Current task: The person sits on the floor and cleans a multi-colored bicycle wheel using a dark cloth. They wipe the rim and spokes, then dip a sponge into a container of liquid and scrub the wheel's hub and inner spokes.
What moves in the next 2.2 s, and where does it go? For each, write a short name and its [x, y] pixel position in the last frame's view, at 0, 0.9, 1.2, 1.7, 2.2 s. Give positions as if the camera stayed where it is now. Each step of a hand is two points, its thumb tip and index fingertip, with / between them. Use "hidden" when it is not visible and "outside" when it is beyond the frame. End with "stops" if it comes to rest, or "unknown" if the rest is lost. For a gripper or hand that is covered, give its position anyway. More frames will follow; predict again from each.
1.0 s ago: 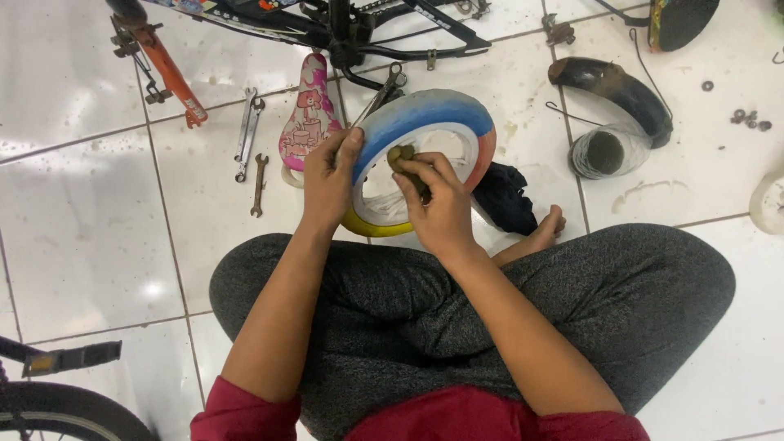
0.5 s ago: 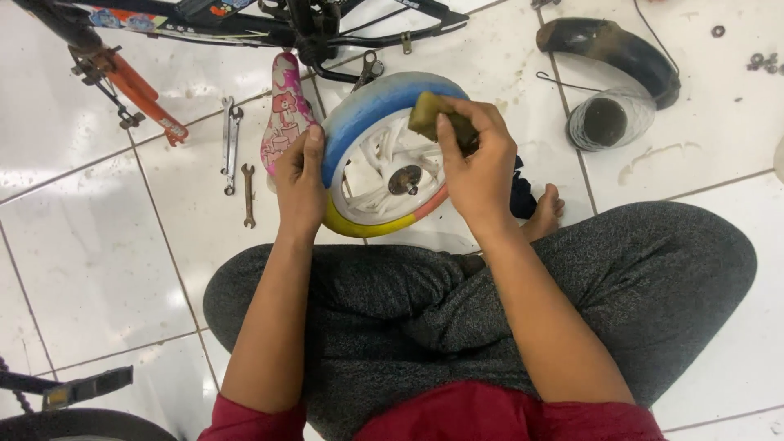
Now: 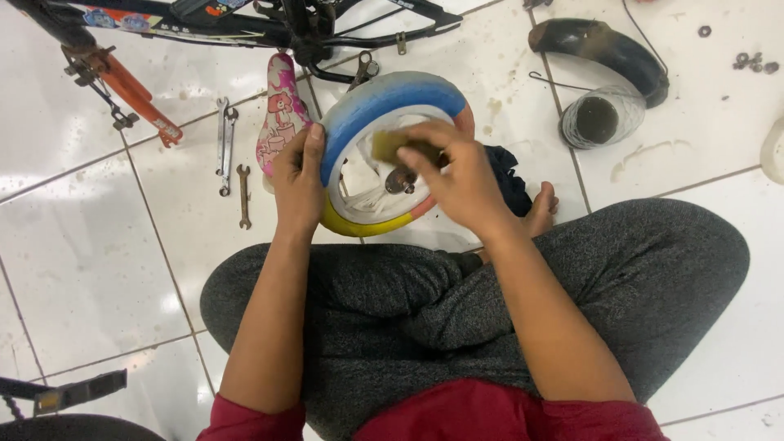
olive-green sponge: [402, 148] [415, 154] [422, 147] [428, 153] [461, 134]
right hand: [401, 155]/[397, 137] [403, 181]/[421, 135] [410, 168]/[429, 135] [411, 174]/[432, 137] [451, 146]/[468, 120]

